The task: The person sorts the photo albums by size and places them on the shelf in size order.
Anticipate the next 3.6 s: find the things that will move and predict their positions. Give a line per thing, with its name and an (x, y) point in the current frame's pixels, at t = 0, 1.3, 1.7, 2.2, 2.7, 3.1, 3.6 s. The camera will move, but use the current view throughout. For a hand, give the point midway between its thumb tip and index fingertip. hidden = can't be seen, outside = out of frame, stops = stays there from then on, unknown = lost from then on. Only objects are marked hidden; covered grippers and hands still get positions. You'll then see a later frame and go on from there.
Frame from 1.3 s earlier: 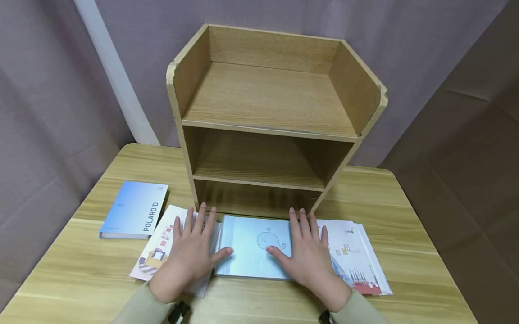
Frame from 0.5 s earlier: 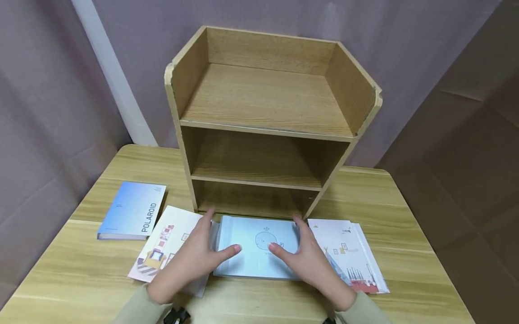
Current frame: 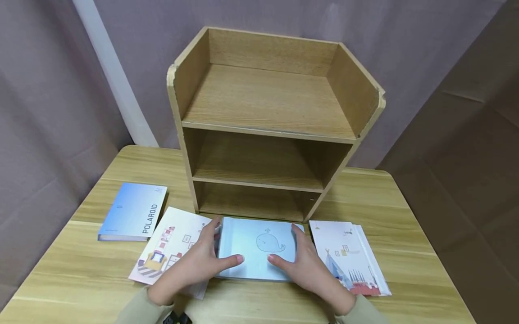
light blue whale photo album: (258, 248) (258, 250) (254, 244) (252, 238) (248, 229) (252, 219) (262, 196)
left hand: (239, 234) (240, 231) (233, 224) (225, 217) (216, 211) (211, 208) (222, 212)
right hand: (290, 237) (294, 235) (301, 232) (300, 229) (293, 236) (302, 225) (317, 209)

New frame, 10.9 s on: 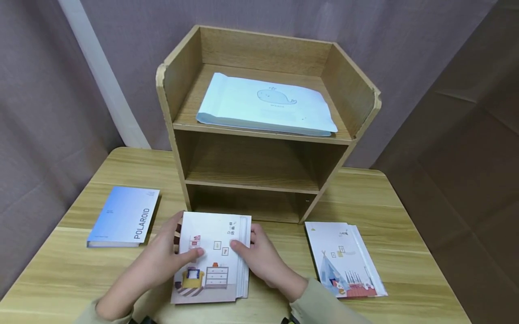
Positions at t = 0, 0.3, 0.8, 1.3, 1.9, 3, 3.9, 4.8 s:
white photo album with yellow armchair illustration: (211, 257) (219, 253) (228, 241) (234, 221) (229, 220) (218, 197) (216, 185) (218, 178)
left hand: (203, 229) (210, 227) (215, 226) (227, 233) (222, 229) (208, 206) (206, 202) (206, 199)
right hand: (245, 233) (252, 229) (261, 220) (270, 206) (267, 202) (250, 226) (249, 212) (251, 207)

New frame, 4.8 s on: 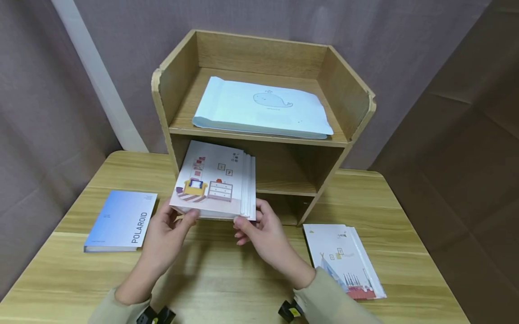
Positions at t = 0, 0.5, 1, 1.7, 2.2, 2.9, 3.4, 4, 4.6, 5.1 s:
white photo album with yellow armchair illustration: (215, 181) (216, 173) (218, 165) (219, 159) stops
white photo album with teepee illustration: (343, 260) (343, 260) (343, 260) (343, 260) (343, 260) (343, 260) (343, 260) (338, 259) (337, 260) (331, 261)
left hand: (203, 202) (206, 200) (209, 198) (208, 190) (220, 201) (253, 221) (286, 241) (317, 261) (322, 264) (322, 267)
right hand: (248, 210) (247, 202) (250, 198) (255, 195) (265, 210) (312, 234) (344, 239) (362, 243) (366, 244) (363, 249)

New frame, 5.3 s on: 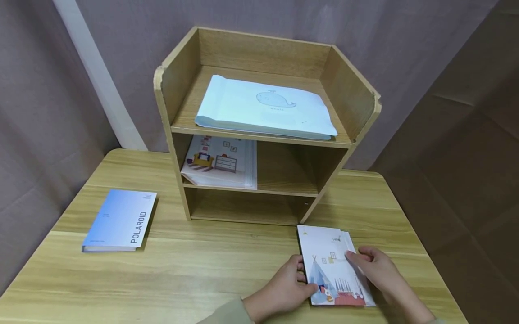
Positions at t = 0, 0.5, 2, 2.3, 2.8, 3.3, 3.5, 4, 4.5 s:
white photo album with teepee illustration: (333, 265) (327, 268) (301, 257) (299, 249) (289, 240) (280, 236) (277, 235) (272, 224) (270, 212)
left hand: (321, 272) (313, 274) (282, 260) (280, 251) (278, 240) (271, 234) (269, 232) (262, 223) (258, 212)
right hand: (361, 250) (353, 252) (331, 237) (332, 230) (324, 225) (315, 221) (313, 221) (308, 227) (298, 239)

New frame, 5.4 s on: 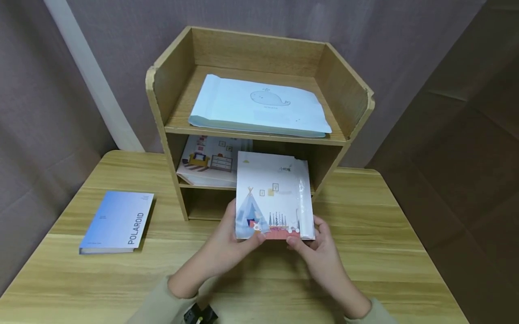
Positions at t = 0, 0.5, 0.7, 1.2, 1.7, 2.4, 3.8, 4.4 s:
white photo album with teepee illustration: (273, 195) (277, 192) (278, 189) (280, 182) (279, 182) (279, 176) (275, 162) (276, 162)
left hand: (264, 214) (268, 210) (269, 206) (270, 199) (269, 201) (267, 202) (268, 195) (267, 199)
right hand: (304, 226) (310, 217) (312, 213) (313, 208) (311, 209) (312, 206) (315, 194) (313, 197)

